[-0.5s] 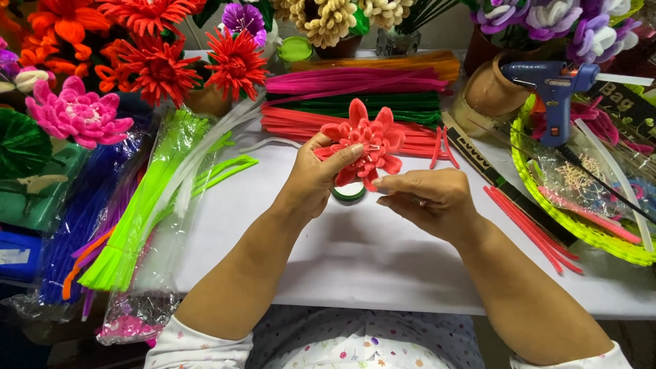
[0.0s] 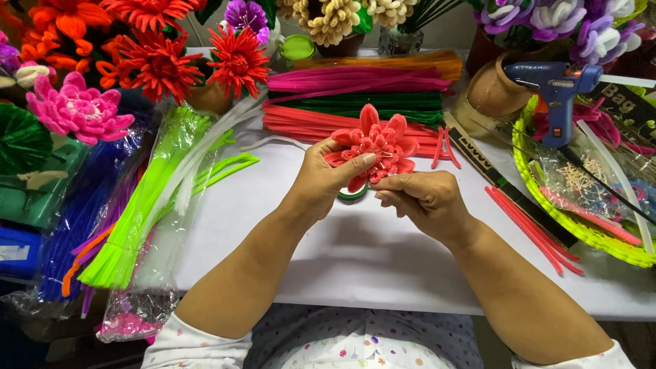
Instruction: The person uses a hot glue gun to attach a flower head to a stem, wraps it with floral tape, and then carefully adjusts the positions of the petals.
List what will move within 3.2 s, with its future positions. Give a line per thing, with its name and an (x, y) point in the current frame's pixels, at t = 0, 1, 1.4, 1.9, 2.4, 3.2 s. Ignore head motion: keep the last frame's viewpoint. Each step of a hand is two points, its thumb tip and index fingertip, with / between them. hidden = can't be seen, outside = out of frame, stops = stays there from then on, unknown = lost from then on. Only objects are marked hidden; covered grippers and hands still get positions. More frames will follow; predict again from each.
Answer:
coral-red pipe-cleaner flower head: (373, 150) (382, 172) (379, 161) (386, 173) stops
left hand: (373, 155)/(368, 140) (379, 165)/(379, 162) (382, 163)/(371, 145) (396, 181)/(390, 151) (397, 182)/(392, 155) (391, 171)/(387, 153)
right hand: (382, 193)/(376, 187) (415, 159)/(406, 149) (412, 153)/(422, 163) (414, 151)/(421, 167) (414, 157)/(429, 171) (409, 154)/(420, 167)

